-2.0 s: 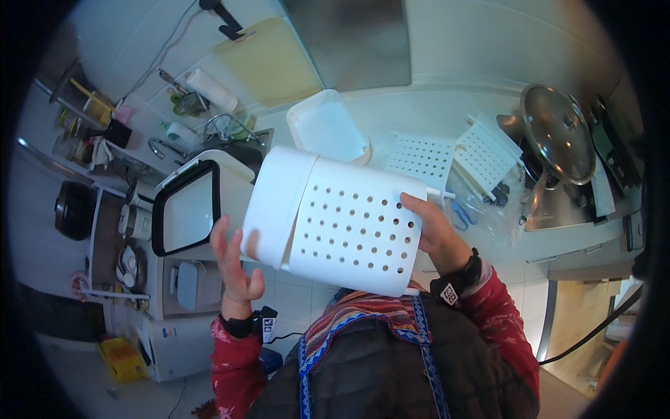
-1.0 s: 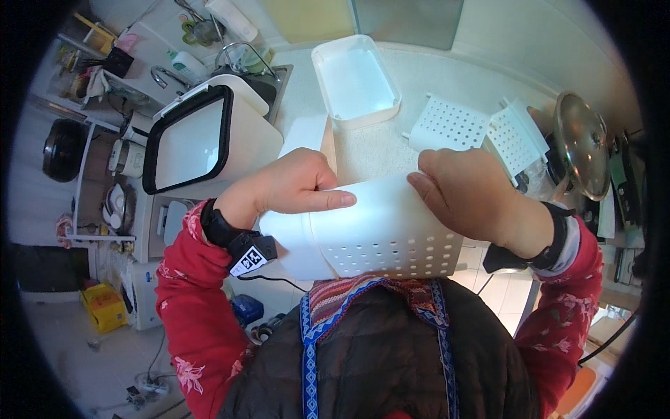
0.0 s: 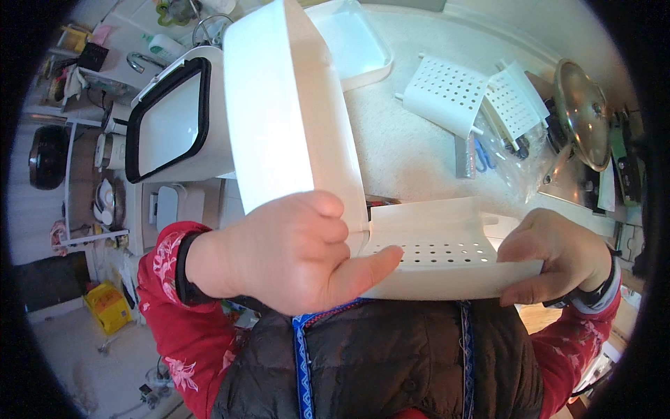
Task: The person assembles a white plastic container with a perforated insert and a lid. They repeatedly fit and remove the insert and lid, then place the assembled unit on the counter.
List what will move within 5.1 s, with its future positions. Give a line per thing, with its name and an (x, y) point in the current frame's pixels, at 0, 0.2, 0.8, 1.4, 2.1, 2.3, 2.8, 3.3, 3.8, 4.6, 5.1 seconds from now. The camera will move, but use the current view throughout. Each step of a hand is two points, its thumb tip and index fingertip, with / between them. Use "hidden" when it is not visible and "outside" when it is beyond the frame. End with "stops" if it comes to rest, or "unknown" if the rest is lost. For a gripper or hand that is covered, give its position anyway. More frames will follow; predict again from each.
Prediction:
white plastic tray: (298, 141) (294, 142) (323, 135) (302, 151) (309, 171) (319, 173) (336, 184) (337, 173) (311, 146) (320, 141) (320, 145)
white perforated plastic panel: (440, 253) (437, 260) (437, 239) (444, 245) (451, 190) (460, 181) (442, 176) (434, 190) (465, 185) (478, 139) (468, 87)
left hand: (337, 268)/(380, 251) (340, 287)/(378, 268) (377, 241)/(342, 241) (355, 277)/(332, 277) (377, 131)/(327, 121) (387, 87)/(346, 93) (361, 90)/(374, 110) (383, 89)/(376, 105) (319, 83)/(315, 84) (311, 31)/(290, 66) (225, 101)/(237, 127)
right hand: (504, 305)/(509, 283) (505, 320)/(507, 296) (477, 279)/(508, 260) (480, 290)/(518, 279) (512, 229)/(544, 138) (532, 165)/(541, 111) (463, 91)/(475, 120) (433, 97)/(430, 116) (473, 129)/(462, 129) (473, 79)/(462, 83) (518, 53)/(499, 60)

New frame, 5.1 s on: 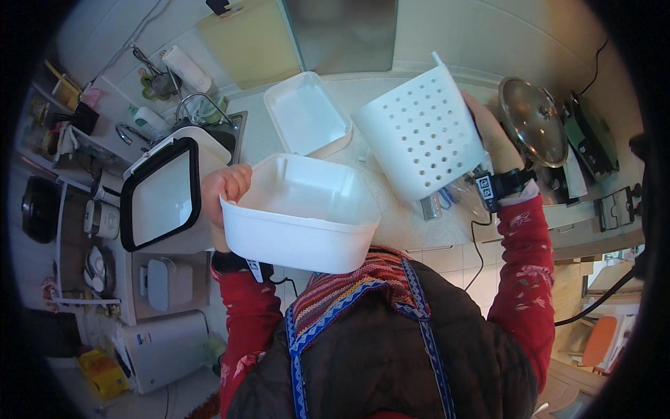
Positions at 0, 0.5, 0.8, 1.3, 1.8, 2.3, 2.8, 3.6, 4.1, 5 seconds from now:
white plastic tray: (300, 212) (309, 228) (312, 232) (320, 232) (346, 208) (345, 205) (329, 204) (294, 189) (300, 163) (331, 204)
white perforated plastic panel: (422, 136) (372, 141) (371, 123) (380, 119) stops
small white plastic peg: hidden hidden hidden hidden hidden hidden hidden (404, 154) (412, 158) (432, 171)
left hand: (220, 179)/(230, 201) (225, 197)/(236, 220) (232, 214)/(240, 234) (255, 204)/(255, 224) (339, 133)/(345, 132) (347, 129)/(355, 141) (292, 157)/(306, 169) (255, 142)/(278, 152) (246, 195)/(232, 165) (342, 249)/(336, 239)
right hand: (456, 94)/(441, 105) (381, 147)/(391, 132) (389, 149)/(387, 145) (381, 153)/(374, 145) (397, 189)/(375, 188) (413, 175)/(388, 172) (403, 146)/(385, 142) (407, 144)/(397, 139) (415, 151)/(411, 141) (429, 177)/(428, 165)

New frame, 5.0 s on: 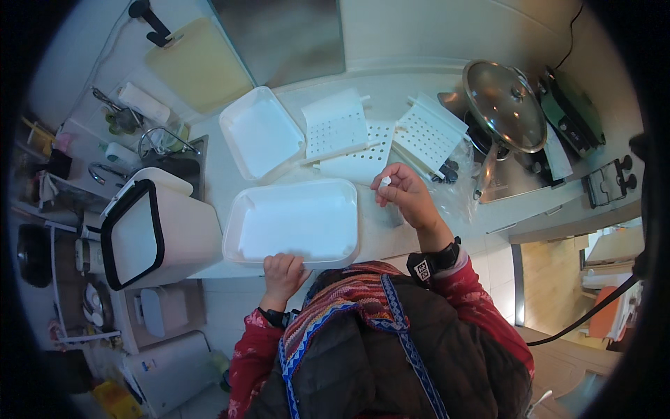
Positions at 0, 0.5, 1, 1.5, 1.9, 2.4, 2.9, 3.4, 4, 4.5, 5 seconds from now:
small white plastic peg: (385, 182) (373, 208) (375, 216) (386, 231) (383, 232) (373, 229) (368, 227) (337, 227) (271, 244) (304, 231) (304, 221)
thin clear strip: hidden hidden hidden hidden hidden hidden hidden hidden hidden (310, 233) (388, 259)
left hand: (309, 266)/(300, 259) (307, 266)/(309, 260) (279, 257)/(280, 248) (272, 263)/(276, 258) (277, 265)/(281, 260) (303, 263)/(306, 259) (307, 266)/(309, 262) (285, 267)/(287, 260) (266, 250)/(272, 241) (298, 234)/(304, 231) (296, 220)/(290, 229)
right hand: (382, 189)/(380, 176) (374, 208)/(370, 201) (373, 221)/(371, 212) (384, 235)/(388, 229) (381, 236)/(385, 229) (374, 234)/(374, 228) (370, 231)/(370, 225) (341, 237)/(333, 224) (270, 249)/(266, 240) (314, 244)/(316, 229) (404, 256)/(405, 247)

